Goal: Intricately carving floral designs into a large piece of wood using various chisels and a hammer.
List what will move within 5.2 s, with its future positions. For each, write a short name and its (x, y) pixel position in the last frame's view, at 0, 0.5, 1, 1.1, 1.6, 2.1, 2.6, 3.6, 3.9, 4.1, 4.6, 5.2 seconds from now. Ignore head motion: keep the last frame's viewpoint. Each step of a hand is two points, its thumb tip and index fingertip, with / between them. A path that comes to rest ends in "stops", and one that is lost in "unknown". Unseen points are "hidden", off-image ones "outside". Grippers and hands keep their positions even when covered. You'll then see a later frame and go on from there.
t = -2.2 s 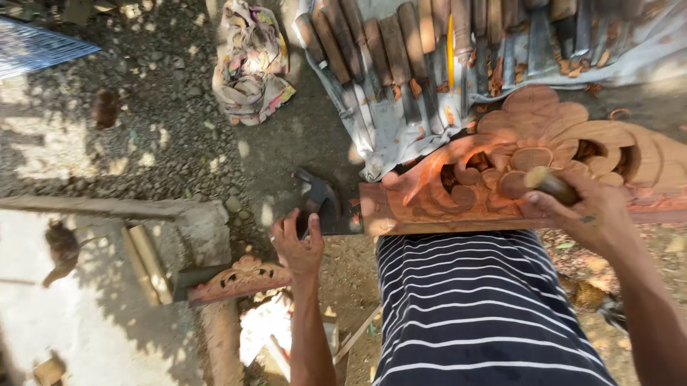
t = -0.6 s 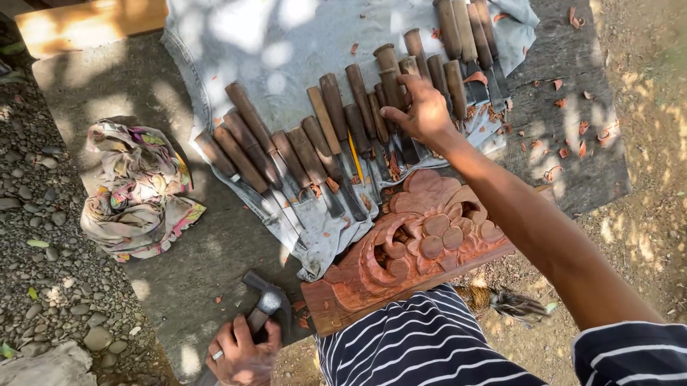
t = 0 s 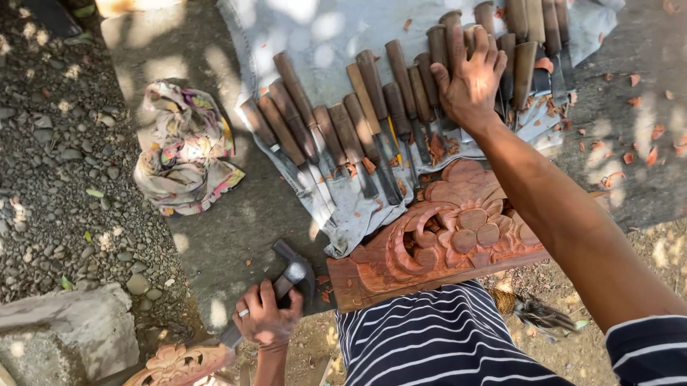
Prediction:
claw hammer with dark handle: (286, 282) (293, 271) (289, 271) (287, 271) (287, 279) (284, 279) (282, 279) (273, 321) outside outside outside outside
chisel with light brown handle: (476, 43) (484, 83) (484, 83) (484, 83) (484, 83) (484, 83) (484, 83) (484, 83) (484, 83) hidden hidden hidden
wide gouge with long dark wooden handle: (536, 32) (536, 32) (536, 32) (536, 32) (547, 99) (433, 190) (335, 217) outside (361, 379) (335, 355) (316, 332) (321, 339)
left hand: (289, 288)/(267, 280) (297, 280)/(275, 269) (288, 280)/(268, 275) (287, 283)/(267, 275) (288, 286)/(267, 278) (286, 288)/(266, 280) (283, 290)/(263, 283) (291, 331)/(265, 329) outside outside outside outside
right hand: (429, 64)/(458, 28) (375, 166)/(378, 151) (554, 91)/(557, 84) (525, 102)/(532, 89) (542, 147)/(540, 130) (411, 228)/(421, 202) (336, 233)/(350, 228) outside outside/(367, 369) outside/(337, 353) (303, 362)/(321, 326) (319, 367)/(322, 334)

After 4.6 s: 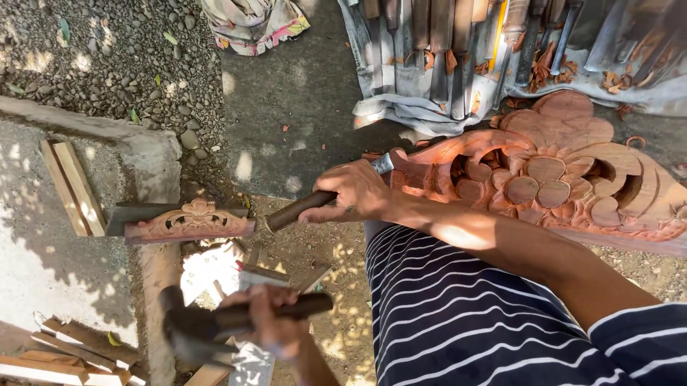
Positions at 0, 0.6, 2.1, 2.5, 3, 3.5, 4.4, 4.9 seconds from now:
claw hammer with dark handle: (220, 322) (256, 295) (299, 182) (593, 33) outside outside outside outside
wide gouge with long dark wooden handle: (327, 196) (330, 203) (611, 36) (672, 54) (662, 80) outside (670, 74) outside
left hand: (254, 299)/(250, 296) (292, 287)/(286, 284) (331, 187)/(313, 177) (544, 73)/outside outside outside outside outside
right hand: (306, 223)/(335, 202) (319, 233)/(333, 208) (651, 17)/(610, 9) outside/(636, 55) outside/(630, 73) (681, 78)/(612, 80) (666, 74)/(592, 87) (662, 73)/(581, 93)

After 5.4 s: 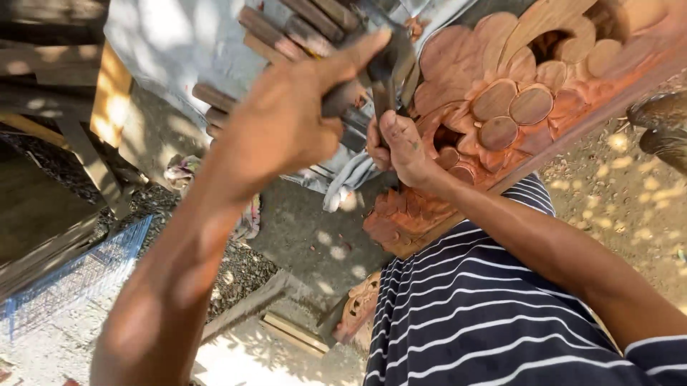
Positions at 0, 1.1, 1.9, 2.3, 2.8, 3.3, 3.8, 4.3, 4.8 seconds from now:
claw hammer with dark handle: (365, 73) (302, 26) (344, 71) (274, 140) (357, 94) (338, 56) (341, 62) (313, 94) (295, 82)
wide gouge with long dark wooden handle: (385, 113) (374, 122) (387, 134) (388, 130) (385, 148) (383, 127) (382, 147) (381, 120) (377, 127)
left hand: (327, 94)/(358, 37) (329, 82)/(340, 25) (335, 99)/(345, 41) (321, 54)/(307, 45) (327, 112)/(361, 48) (346, 115)/(389, 74) (348, 102)/(361, 49) (325, 126)/(301, 53) (320, 105)/(318, 59)
right hand: (388, 116)/(377, 145) (352, 147)/(362, 161) (362, 97)/(369, 123) (359, 89)/(375, 117) (355, 104)/(368, 126) (356, 106)/(364, 123) (356, 108)/(364, 128) (348, 100)/(356, 98) (346, 110)/(363, 114)

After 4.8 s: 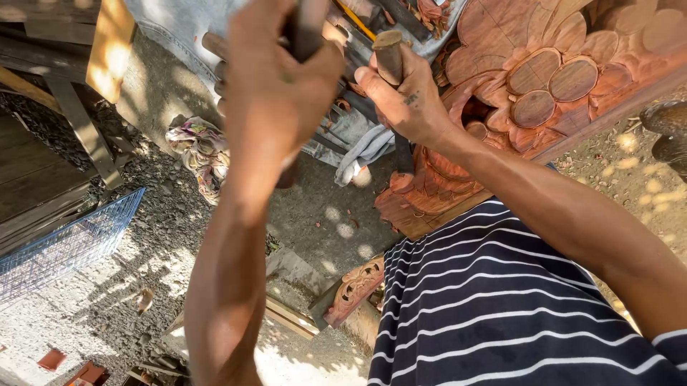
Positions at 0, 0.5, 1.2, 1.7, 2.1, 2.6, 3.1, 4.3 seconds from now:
claw hammer with dark handle: (308, 32) (392, 50) outside (445, 30) (441, 30) (404, 28) (364, 29) outside
wide gouge with long dark wooden handle: (396, 96) (413, 121) (425, 93) (418, 115) (431, 133) (426, 98) (404, 100) (335, 265)
left hand: (337, 65)/(339, 3) (341, 62)/(381, 5) (416, 69)/(455, 10) (415, 87)/(471, 12) (404, 83)/outside (373, 76)/outside (352, 69)/outside (350, 346)/(345, 352)
right hand: (362, 75)/(381, 80) (385, 65)/(392, 76) (410, 69)/(415, 66) (408, 89)/(419, 86) (451, 60)/(451, 82) (420, 33)/(427, 38) (381, 82)/(383, 76) (342, 307)/(348, 271)

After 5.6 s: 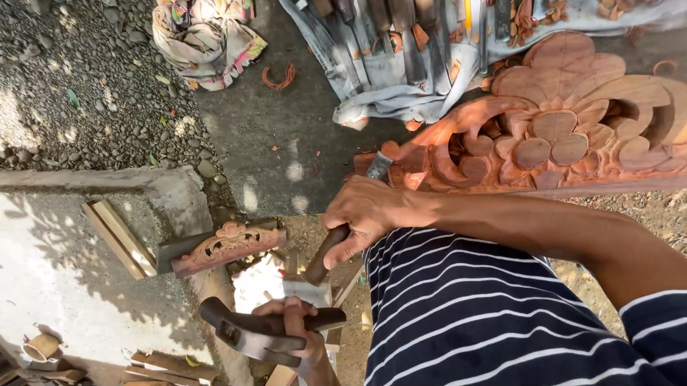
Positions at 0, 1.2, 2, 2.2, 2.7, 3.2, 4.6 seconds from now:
claw hammer with dark handle: (263, 330) (323, 321) (330, 305) (304, 333) (272, 313) (274, 297) (345, 299)
wide gouge with long dark wooden handle: (343, 223) (360, 220) (352, 229) (353, 217) (360, 270) (363, 239) (368, 230)
left hand: (294, 304)/(280, 305) (349, 287)/(343, 284) (347, 304)/(345, 307) (338, 291)/(331, 294) (299, 286)/(289, 289) (302, 278)/(288, 279) (366, 296)/(353, 294)
right hand: (335, 269)/(360, 230) (350, 255)/(372, 219) (339, 269)/(366, 227) (339, 264)/(367, 222) (353, 311)/(377, 271) (355, 287)/(373, 243) (352, 269)/(380, 233)

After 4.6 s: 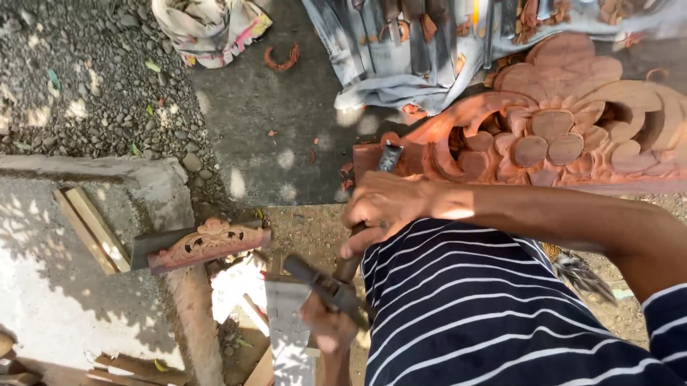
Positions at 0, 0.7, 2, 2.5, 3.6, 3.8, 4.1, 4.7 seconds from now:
claw hammer with dark handle: (331, 295) (303, 316) (351, 305) (326, 333) (331, 297) (314, 342) (338, 324) (311, 344)
wide gouge with long dark wooden handle: (364, 220) (355, 232) (362, 232) (364, 226) (353, 226) (357, 222) (361, 220) (364, 244)
left hand: (352, 292)/(339, 289) (330, 295)/(319, 298) (369, 297)/(355, 296) (353, 297)/(346, 299) (346, 292)/(341, 309) (351, 292)/(342, 295) (361, 288)/(353, 288) (343, 309)/(330, 315)
right hand: (348, 258)/(375, 224) (335, 269)/(370, 240) (341, 254)/(376, 236) (343, 243)/(371, 226) (328, 239)/(371, 220) (331, 241)/(375, 218) (334, 238)/(374, 220) (334, 261)/(371, 245)

